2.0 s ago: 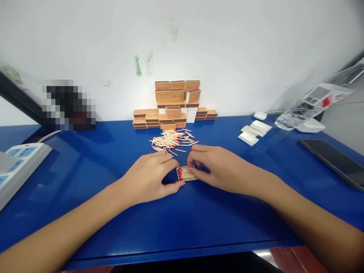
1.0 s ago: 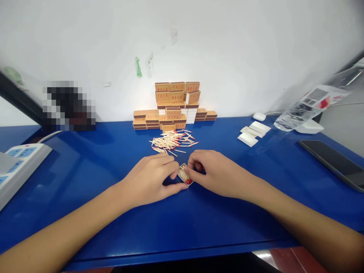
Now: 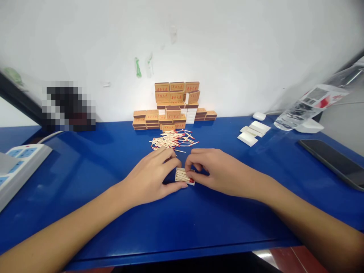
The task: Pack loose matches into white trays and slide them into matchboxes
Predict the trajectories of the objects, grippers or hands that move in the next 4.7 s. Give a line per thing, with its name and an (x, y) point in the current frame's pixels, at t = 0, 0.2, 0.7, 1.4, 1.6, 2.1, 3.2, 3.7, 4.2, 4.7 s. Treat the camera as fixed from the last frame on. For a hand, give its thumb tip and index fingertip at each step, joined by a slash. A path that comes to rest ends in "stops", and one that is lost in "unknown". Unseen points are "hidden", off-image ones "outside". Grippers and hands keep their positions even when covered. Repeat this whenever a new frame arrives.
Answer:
red-tipped match: hidden hidden hidden (189, 152) (190, 151) (190, 152) (182, 175) hidden hidden hidden
left hand: (187, 184)/(181, 172) (187, 184)/(181, 172) (187, 185)/(179, 173) (187, 192)/(176, 176) (187, 190)/(176, 176) (186, 190)/(175, 175) (185, 188)/(174, 176) stops
right hand: (191, 173)/(191, 175) (191, 172)/(190, 174) (189, 173)/(192, 173) (197, 144)/(199, 147) (193, 147)/(196, 151) (193, 152)/(198, 155) (187, 176)/(191, 178) (188, 169)/(196, 169) (189, 169)/(197, 168) (197, 155)/(202, 154)

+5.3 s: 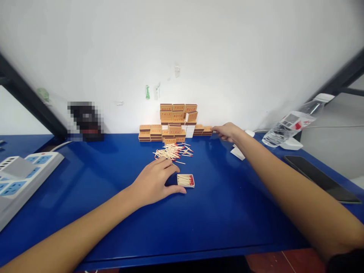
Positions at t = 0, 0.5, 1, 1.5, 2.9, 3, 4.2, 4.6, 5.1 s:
white matchbox tray: (185, 180) (185, 180) (188, 178) (192, 162) (192, 153) (192, 153) hidden hidden hidden
orange matchbox sleeve: (208, 129) (180, 158) (173, 158) (175, 160) (174, 156) (173, 155) (175, 150) (139, 131) (140, 131)
left hand: (188, 193)/(179, 174) (179, 167)/(176, 149) (173, 165)/(170, 152) (174, 168)/(174, 152) (172, 165)/(174, 149) (172, 163)/(174, 147) (173, 155)/(171, 139) (141, 133)/(136, 128) (141, 133)/(138, 127)
right hand: (207, 129)/(216, 129) (183, 156)/(192, 165) (196, 184)/(196, 176) (199, 167)/(195, 158) (198, 158)/(196, 150) (197, 158)/(197, 150) (182, 181)/(184, 142) (193, 165)/(183, 152) (194, 162)/(187, 156)

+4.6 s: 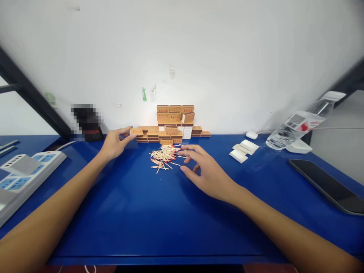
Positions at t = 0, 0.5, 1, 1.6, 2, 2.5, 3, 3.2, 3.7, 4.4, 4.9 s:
white matchbox tray: (238, 156) (238, 156) (238, 156) (238, 156) (238, 155) (168, 186) (170, 186) (169, 186) (170, 185) (171, 184) (171, 182)
bunch of matches: hidden hidden hidden hidden hidden hidden hidden hidden (170, 153) (169, 152) (178, 151)
left hand: (137, 134)/(134, 129) (137, 134)/(136, 128) (141, 134)/(135, 124) (151, 150)/(151, 146) (151, 151)/(151, 150) (154, 160)/(148, 163) (168, 202)/(164, 180) (169, 199)/(165, 181) (168, 193)/(166, 184) (168, 192)/(166, 183) (168, 189)/(166, 182)
right hand: (184, 167)/(175, 154) (187, 164)/(180, 158) (197, 150)/(194, 150) (226, 133)/(232, 134) (236, 145)/(242, 142) (168, 178)/(169, 169) (171, 151)/(170, 150) (173, 147)/(172, 149) (172, 152)/(174, 151) (173, 153)/(174, 153) (184, 153)/(187, 153)

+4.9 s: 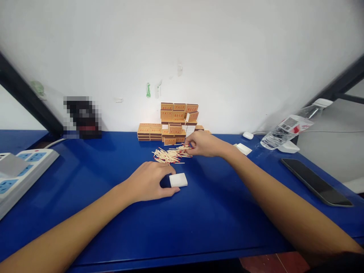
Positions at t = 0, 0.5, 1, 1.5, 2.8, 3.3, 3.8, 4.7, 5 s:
white matchbox tray: (179, 180) (180, 175) (179, 175) (180, 175) (182, 176) (181, 175) (180, 176) (180, 172) (181, 173)
bunch of matches: (183, 149) (190, 154) (178, 173) (180, 173) (182, 173) (182, 173) (180, 175) hidden hidden
left hand: (176, 188)/(173, 181) (180, 182)/(176, 171) (179, 183)/(172, 173) (174, 181)/(167, 178) (177, 177)/(170, 179) (174, 180)/(171, 181) (172, 179)/(174, 181) (171, 168)/(169, 172) (173, 168)/(173, 169)
right hand: (189, 151)/(193, 151) (195, 160)/(198, 161) (185, 175)/(188, 176) (191, 172)/(190, 170) (189, 169)/(191, 172) (193, 171)/(191, 172) (190, 176)/(186, 179) (180, 172)/(181, 173) (190, 163)/(192, 166)

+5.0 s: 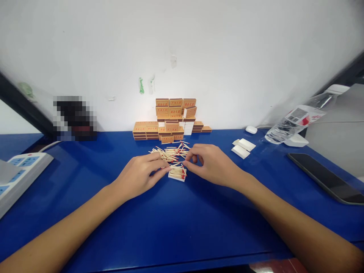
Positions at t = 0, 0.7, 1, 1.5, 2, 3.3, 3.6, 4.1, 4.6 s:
red-tipped match: hidden hidden hidden hidden hidden hidden hidden (194, 154) (177, 162)
left hand: (169, 170)/(169, 170) (174, 177)/(178, 171) (173, 172)/(177, 172) (174, 181)/(175, 163) (173, 177)/(177, 162) (175, 183)/(178, 165) (175, 185)/(179, 165) (177, 187)/(176, 173) (176, 189)/(173, 178)
right hand: (187, 163)/(189, 166) (182, 164)/(185, 169) (179, 161)/(183, 165) (178, 163)/(180, 168) (183, 180)/(176, 168) (183, 175)/(183, 177) (197, 150)/(196, 153) (198, 151)/(199, 154) (187, 163)/(185, 167)

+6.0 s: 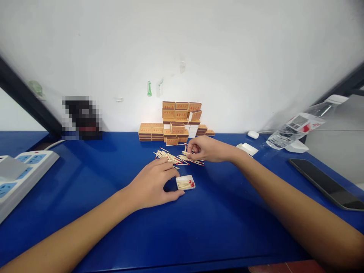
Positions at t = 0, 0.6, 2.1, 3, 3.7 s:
bunch of matches: (188, 155) (185, 179) (187, 179) hidden hidden
left hand: (184, 192)/(179, 180) (184, 191)/(177, 179) (179, 179)/(178, 178) (182, 181)/(183, 183) (184, 190)/(180, 178)
right hand: (187, 157)/(191, 157) (189, 184)/(190, 180) (197, 176)/(198, 180) (193, 183)/(188, 176) (198, 160)/(198, 157)

